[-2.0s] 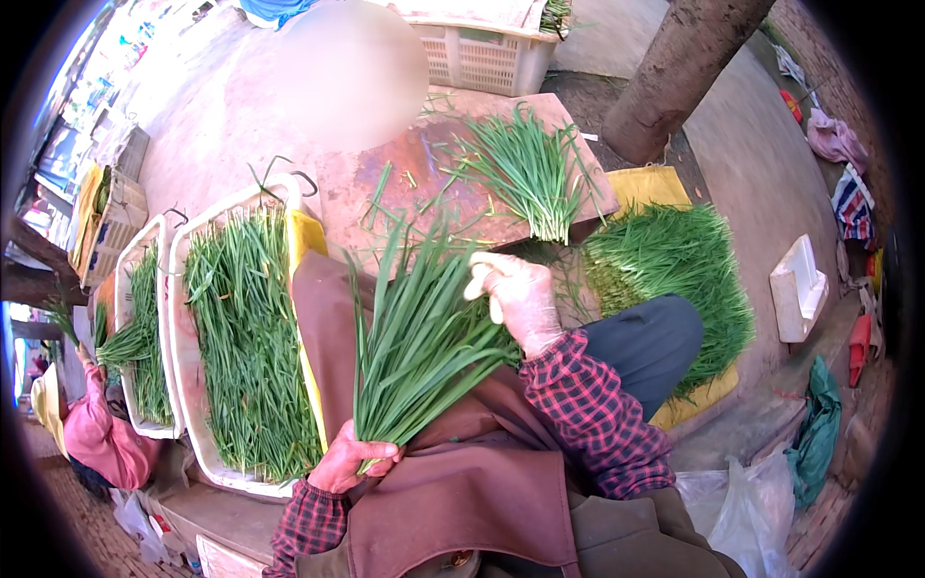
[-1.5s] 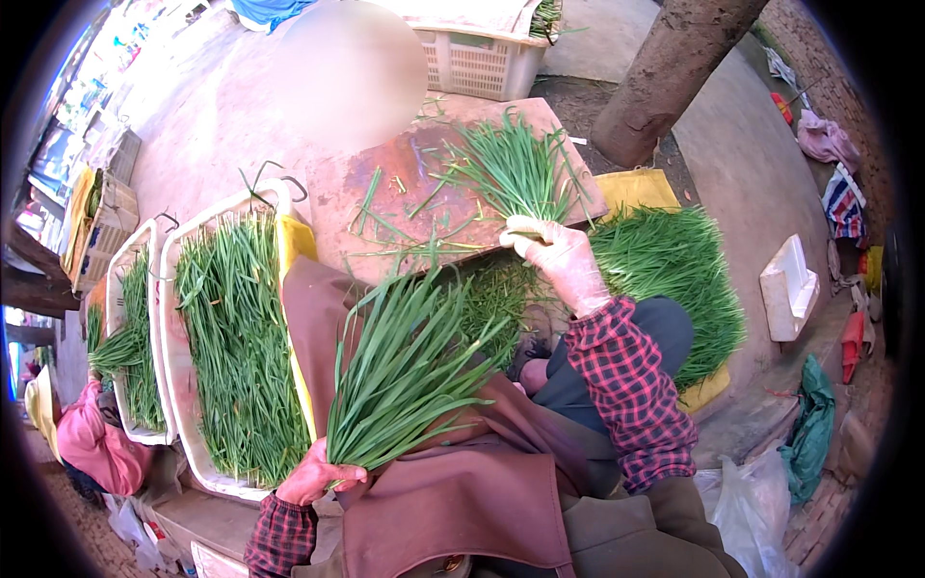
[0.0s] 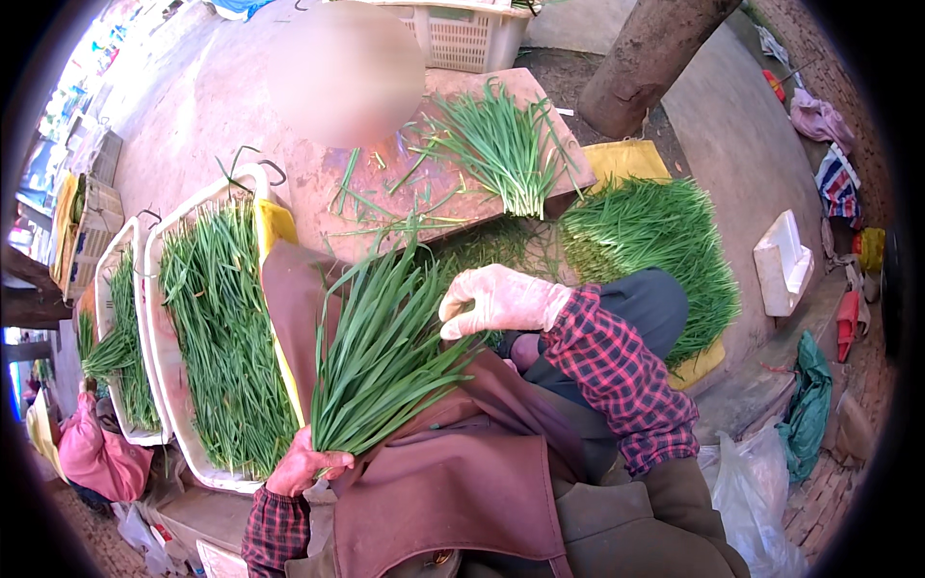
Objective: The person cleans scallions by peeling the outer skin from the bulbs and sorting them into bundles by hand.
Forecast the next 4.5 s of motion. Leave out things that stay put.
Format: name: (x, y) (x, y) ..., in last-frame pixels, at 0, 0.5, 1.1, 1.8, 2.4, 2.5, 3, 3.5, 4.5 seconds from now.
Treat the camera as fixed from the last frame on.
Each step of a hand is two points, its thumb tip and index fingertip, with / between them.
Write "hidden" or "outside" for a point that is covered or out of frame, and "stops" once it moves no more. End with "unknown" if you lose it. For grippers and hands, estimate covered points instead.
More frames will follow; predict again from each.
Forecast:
large bunch of green scallions: (373, 364) (349, 323) (381, 288) (382, 315) (379, 325) (375, 329) (367, 340) (364, 344) (380, 378)
left hand: (352, 460)/(350, 440) (327, 422)/(323, 399) (281, 351)/(294, 308) (307, 365)/(331, 334) (299, 365)/(306, 340) (294, 369)/(300, 347) (285, 377)/(292, 359) (284, 380)/(293, 359) (290, 399)/(304, 390)
right hand: (449, 336)/(456, 322) (484, 262)/(479, 260) (549, 227)/(538, 215) (405, 315)/(391, 293) (415, 340)/(413, 330) (437, 323)/(435, 310) (457, 312)/(454, 306) (430, 348)/(420, 328) (450, 277)/(444, 267)

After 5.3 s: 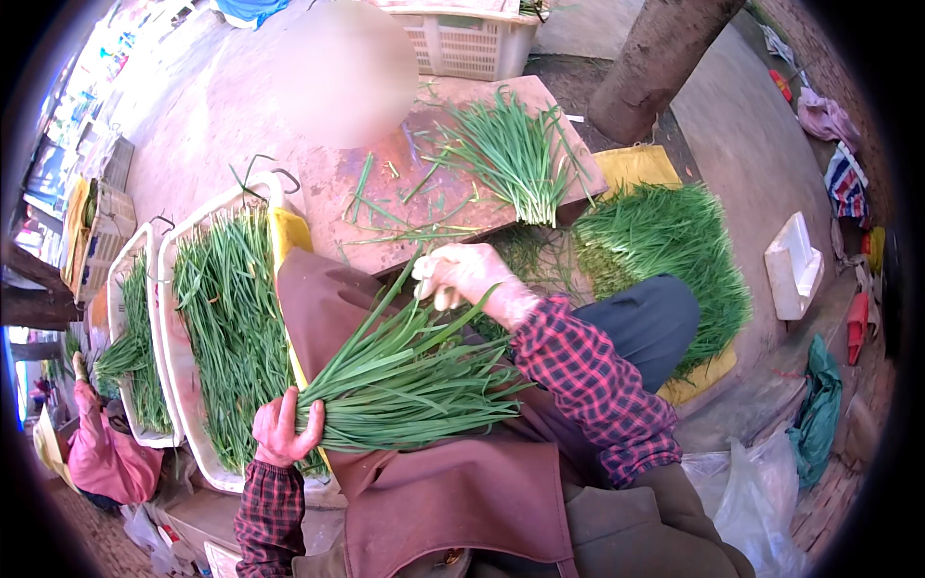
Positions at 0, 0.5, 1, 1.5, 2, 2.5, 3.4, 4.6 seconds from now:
large bunch of green scallions: (397, 387) (373, 369) (368, 369) (356, 347) (356, 346) (356, 352) (346, 351) (342, 354)
left hand: (307, 409)/(319, 401) (289, 405)/(286, 388) (293, 408)/(282, 387) (293, 405)/(276, 382) (296, 404)/(279, 380) (294, 407)/(280, 383) (289, 401)/(268, 382) (284, 402)/(264, 384)
right hand: (427, 264)/(420, 275) (508, 245)/(507, 260) (442, 305)/(441, 311) (493, 305)/(489, 297) (468, 304)/(461, 313) (446, 331)/(462, 314) (500, 290)/(497, 290) (467, 319)/(478, 304)

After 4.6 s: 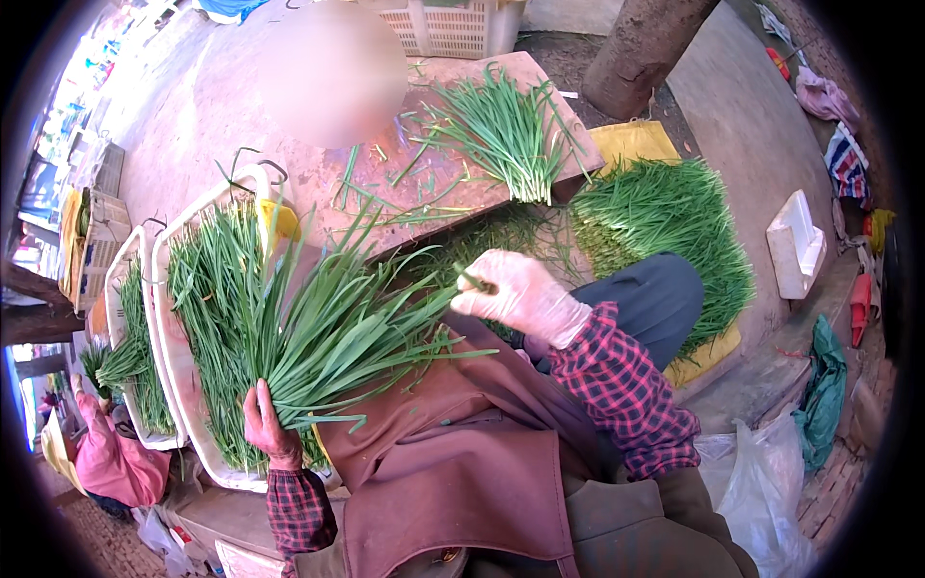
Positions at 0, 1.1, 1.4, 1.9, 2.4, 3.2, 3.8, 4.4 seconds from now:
large bunch of green scallions: (335, 344) (334, 341) (347, 329) (303, 284) (369, 335) (370, 346) (359, 355) (365, 361)
left hand: (280, 397)/(258, 379) (277, 392)/(255, 372) (282, 387)/(263, 365) (298, 389)/(288, 364) (378, 439)/(378, 419) (373, 455)/(376, 431) (359, 458)/(368, 434) (359, 464)/(370, 442)
right hand: (460, 303)/(471, 288) (438, 294)/(443, 276) (462, 254)/(451, 253) (502, 246)/(497, 241) (513, 251)/(507, 235) (447, 306)/(452, 300) (495, 245)/(483, 235) (432, 283)/(427, 256)

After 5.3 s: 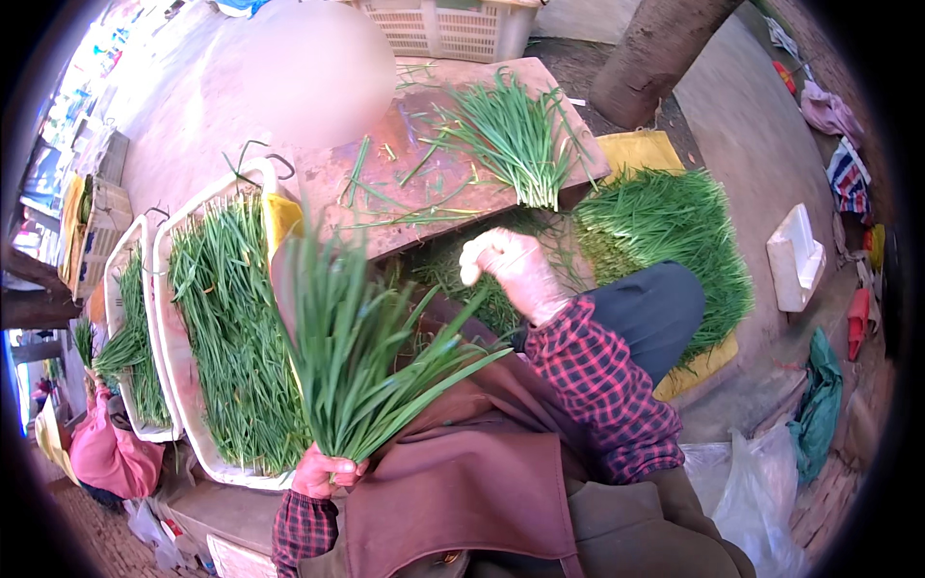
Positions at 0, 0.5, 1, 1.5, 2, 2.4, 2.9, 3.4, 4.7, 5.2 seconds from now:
large bunch of green scallions: (354, 368) (330, 373) (338, 372) (330, 373) (311, 360) (309, 357) (308, 340) (330, 328) (414, 221) (460, 185)
left hand: (348, 466)/(361, 441) (330, 469)/(343, 440) (329, 465)/(343, 445) (333, 466)/(347, 443) (315, 453)/(327, 451) (313, 448)/(323, 451) (311, 435)/(321, 443) (344, 429)/(355, 406) (433, 356)/(432, 332) (390, 290)/(385, 238)
right hand: (472, 253)/(464, 255) (444, 282)/(434, 303) (476, 269)/(469, 268) (406, 350)/(401, 339) (503, 242)/(496, 242) (435, 299)/(439, 264) (470, 269)/(466, 289) (451, 296)/(454, 316) (442, 276)/(437, 255) (410, 331)/(395, 284)

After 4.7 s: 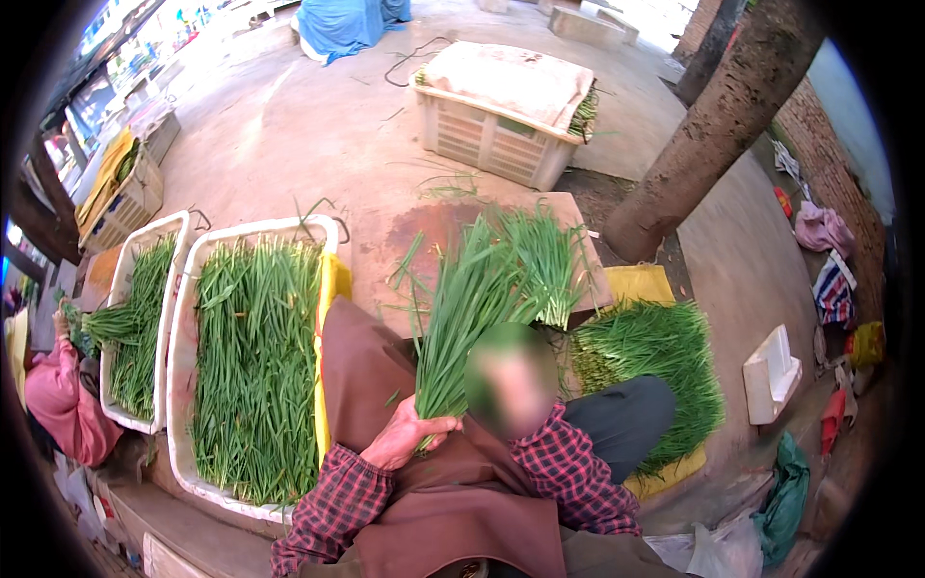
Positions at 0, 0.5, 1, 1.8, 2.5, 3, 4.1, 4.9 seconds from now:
large bunch of green scallions: (462, 318) (501, 297) (557, 298) (709, 302) (649, 417) hidden hidden hidden
left hand: (456, 426)/(457, 408) (427, 368)/(436, 325) (478, 368)/(492, 334) (529, 375)/(542, 316) (453, 385)/(452, 343) (442, 389)/(447, 350) (439, 401)/(443, 362) (433, 396)/(437, 356)
right hand: (479, 364)/(476, 348) (441, 403)/(432, 364) (523, 348)/(498, 328) (688, 305)/(676, 303) (639, 417)/(633, 434) (647, 428)/(660, 442) (645, 431)/(658, 430) (657, 421)/(659, 420)

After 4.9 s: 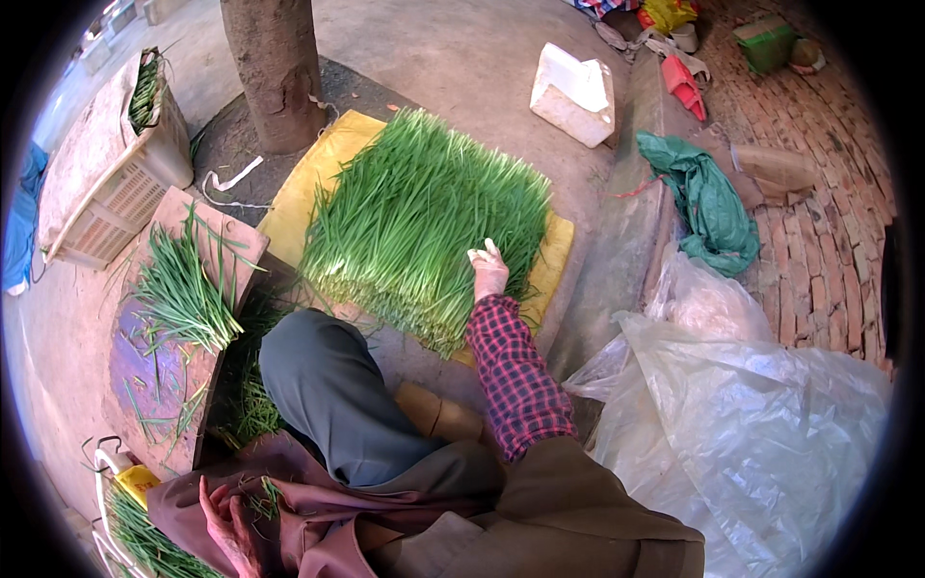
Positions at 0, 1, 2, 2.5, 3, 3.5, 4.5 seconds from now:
left hand: (233, 502)/(201, 475) (229, 499)/(200, 474) (227, 499)/(198, 474) (226, 501)/(199, 478) (220, 494)/(217, 483) (226, 491)/(216, 478) (225, 457)/(217, 437)
right hand: (470, 253)/(473, 249) (464, 271)/(468, 262) (480, 260)/(476, 258) (425, 353)/(423, 355) (396, 356)/(403, 362) (381, 326)/(384, 333) (220, 332)/(250, 282)

